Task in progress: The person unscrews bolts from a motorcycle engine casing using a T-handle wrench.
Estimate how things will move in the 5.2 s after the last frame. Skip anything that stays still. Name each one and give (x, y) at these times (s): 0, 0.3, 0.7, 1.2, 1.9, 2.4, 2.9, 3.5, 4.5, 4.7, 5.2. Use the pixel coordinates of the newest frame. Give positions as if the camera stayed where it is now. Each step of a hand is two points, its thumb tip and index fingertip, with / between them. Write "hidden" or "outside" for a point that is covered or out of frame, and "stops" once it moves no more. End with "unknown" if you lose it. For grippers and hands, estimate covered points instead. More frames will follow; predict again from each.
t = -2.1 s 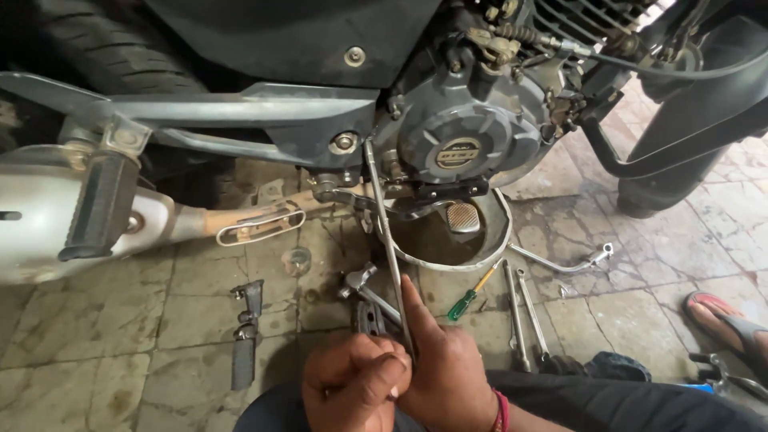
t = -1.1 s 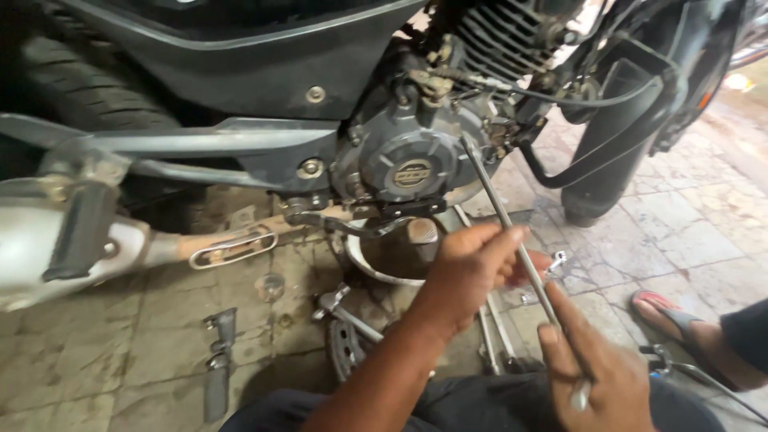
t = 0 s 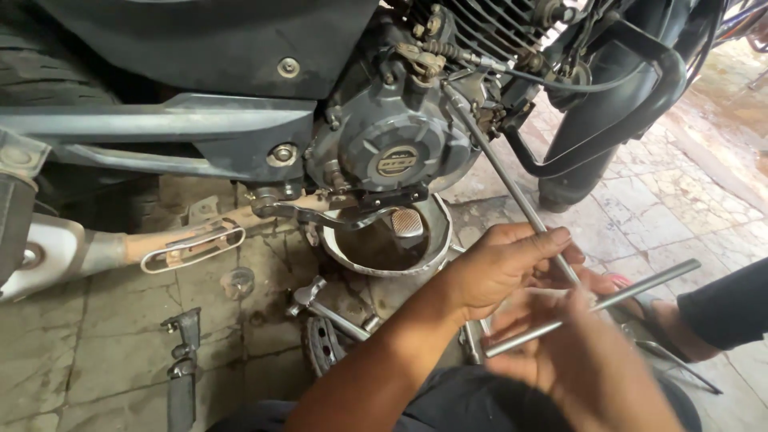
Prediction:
steel T-handle socket wrench: (528, 216) (535, 219) (536, 221) (527, 214) (533, 217) (534, 213) (534, 217) (527, 214) (520, 211) (527, 217) (399, 314)
left hand: (562, 233)/(581, 253) (560, 231)/(575, 258) (561, 226)/(570, 253) (540, 205)/(552, 229) (533, 182)/(554, 209) (520, 170)/(541, 198) (522, 168)/(544, 192) (511, 155)/(531, 182) (492, 171)/(524, 191) (495, 190)/(518, 206) (384, 273)/(398, 284)
right hand: (560, 304)/(518, 307) (675, 297)/(657, 259) (653, 246)/(647, 214) (648, 266)/(640, 235) (611, 275)/(602, 250) (606, 290)/(591, 270) (650, 315)/(615, 287) (595, 306)/(589, 309) (556, 250)/(539, 233) (566, 280)/(564, 250) (410, 387)/(416, 344)

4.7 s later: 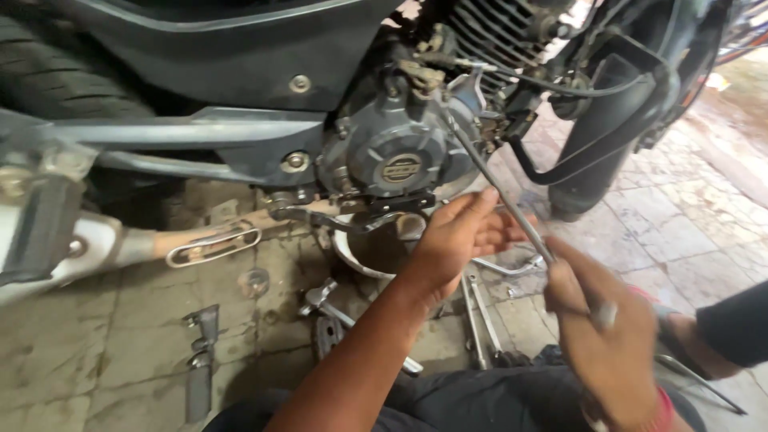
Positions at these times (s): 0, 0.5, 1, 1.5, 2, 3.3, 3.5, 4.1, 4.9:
steel T-handle socket wrench: (518, 216) (403, 310) (366, 292) (368, 296) (358, 294) (364, 297) (368, 296) (373, 293) (362, 294)
left hand: (488, 191)/(511, 207) (390, 271)/(404, 282) (346, 250)/(365, 256) (385, 311)/(392, 330) (376, 313)/(382, 331) (372, 281)/(380, 300) (372, 276)/(380, 295) (373, 272)/(382, 291) (385, 326)/(396, 342)
right hand: (553, 274)/(554, 247) (413, 378)/(420, 338) (372, 353)/(378, 311) (392, 324)/(362, 350) (404, 380)/(386, 382) (403, 413)/(394, 377) (383, 406)/(372, 392) (405, 390)/(406, 350) (399, 356)/(380, 383)

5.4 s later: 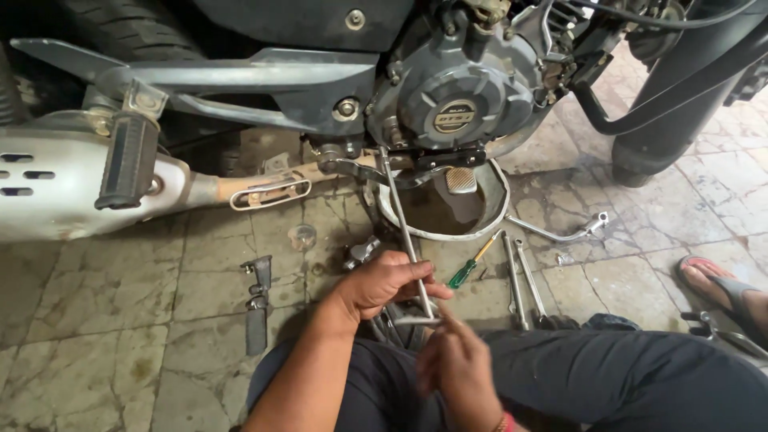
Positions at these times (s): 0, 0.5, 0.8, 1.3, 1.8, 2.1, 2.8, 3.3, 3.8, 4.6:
left hand: (428, 261)/(434, 280) (425, 248)/(431, 264) (424, 246)/(430, 264) (424, 237)/(429, 254) (412, 232)/(422, 248) (415, 230)/(425, 245) (412, 225)/(424, 239) (419, 224)/(428, 238) (417, 222)/(428, 237) (398, 217)/(417, 221)
right hand: (445, 326)/(433, 304) (449, 295)/(410, 329) (432, 348)/(439, 330) (448, 332)/(453, 335) (450, 303)/(421, 337) (415, 332)/(435, 305) (454, 276)/(410, 291) (440, 302)/(438, 285) (457, 313)/(496, 271) (417, 268)/(404, 269)

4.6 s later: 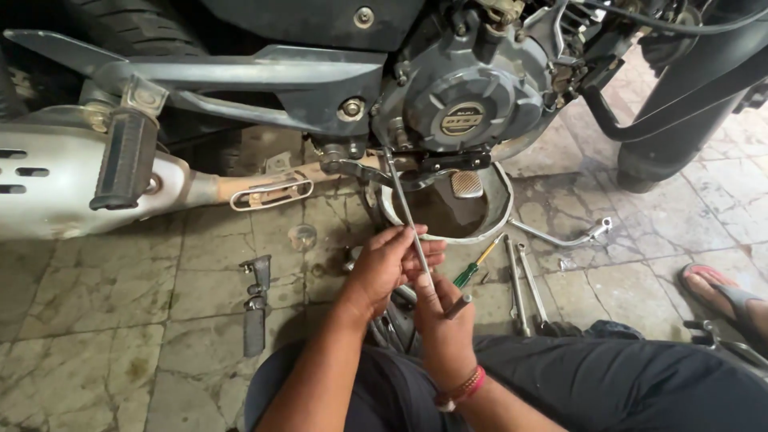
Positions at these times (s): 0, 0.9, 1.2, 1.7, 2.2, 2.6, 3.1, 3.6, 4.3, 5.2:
steel T-handle socket wrench: (415, 238) (540, 280) (584, 239) (603, 204) (606, 184) (623, 185) (622, 194) (650, 181) (629, 181) (632, 186)
left hand: (405, 225)/(424, 230) (535, 245)/(539, 260) (577, 201)/(583, 216) (594, 167)/(604, 167) (624, 187)/(641, 195) (641, 212)/(643, 240) (657, 204)/(666, 228) (672, 181)/(681, 207) (651, 168)/(660, 195) (636, 146)/(647, 172)
right hand: (423, 277)/(409, 277) (546, 348)/(546, 330) (595, 297)/(594, 280) (615, 269)/(624, 250) (622, 240)/(631, 216) (669, 224)/(642, 233) (716, 283)/(689, 272) (713, 291)/(668, 282) (692, 304)/(668, 275) (693, 294)/(670, 265)

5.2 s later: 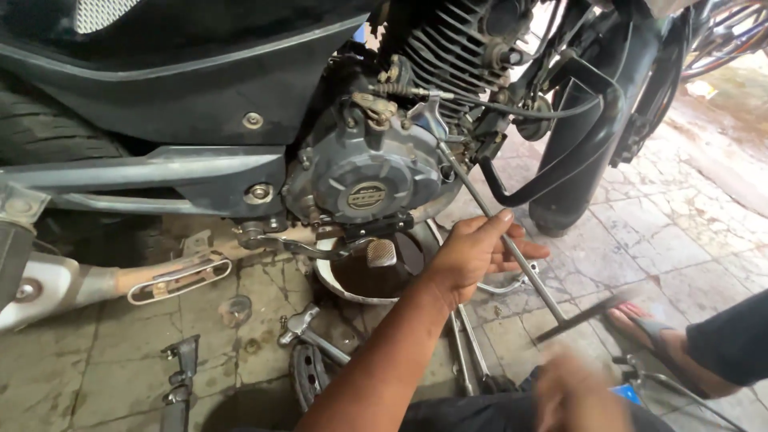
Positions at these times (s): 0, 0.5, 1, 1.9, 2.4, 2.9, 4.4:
steel T-handle socket wrench: (509, 245) (497, 235) (502, 243) (504, 242) (499, 249) (484, 314) (380, 319)
left hand: (506, 209)/(520, 230) (490, 198)/(507, 219) (483, 191)/(502, 210) (520, 309)/(541, 325) (539, 353)/(546, 339) (479, 353)/(487, 362) (381, 259)/(390, 263)
right hand: (573, 344)/(554, 314) (562, 344)/(546, 325) (562, 338)/(544, 328) (561, 263)/(517, 259) (574, 272)/(505, 263) (516, 350)/(490, 325) (374, 404)/(386, 352)

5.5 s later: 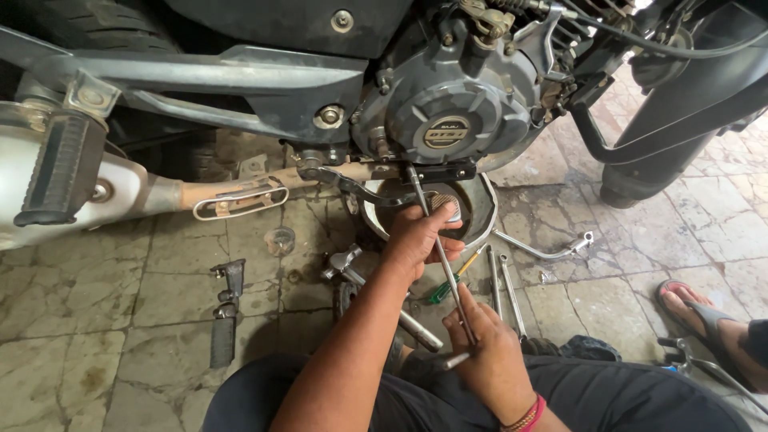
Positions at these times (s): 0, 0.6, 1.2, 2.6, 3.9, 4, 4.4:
left hand: (451, 204)/(452, 212) (458, 208)/(457, 229) (448, 255)/(454, 276) (445, 189)/(439, 215) (462, 288)/(464, 308) (464, 284)/(467, 305) (462, 269)/(464, 288)
right hand: (449, 325)/(459, 287) (461, 308)/(442, 313) (453, 335)/(431, 323) (470, 355)/(478, 357) (483, 382)/(469, 343) (498, 357)/(492, 321) (475, 353)/(462, 337)

